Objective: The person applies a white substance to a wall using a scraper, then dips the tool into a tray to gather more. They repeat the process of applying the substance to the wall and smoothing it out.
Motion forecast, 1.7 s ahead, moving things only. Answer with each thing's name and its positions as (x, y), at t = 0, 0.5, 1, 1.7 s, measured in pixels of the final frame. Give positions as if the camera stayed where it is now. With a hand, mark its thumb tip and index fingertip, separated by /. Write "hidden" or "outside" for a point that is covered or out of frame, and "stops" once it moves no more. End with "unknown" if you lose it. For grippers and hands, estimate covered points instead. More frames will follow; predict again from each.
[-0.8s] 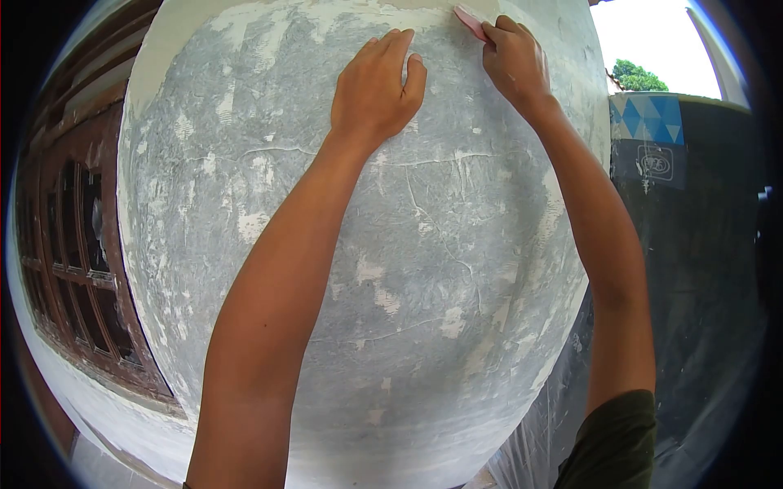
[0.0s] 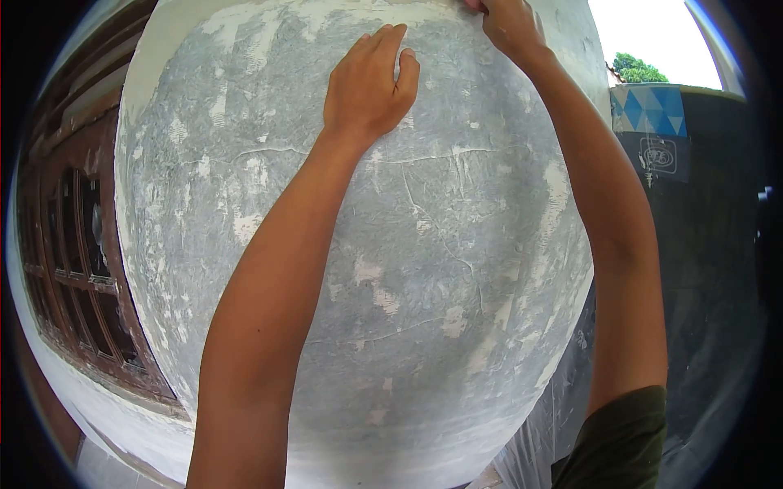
pink plastic scraper: (473, 4) outside outside (445, 17)
right hand: (487, 2)/(487, 8) outside/(483, 3) outside (461, 26)/(462, 31)

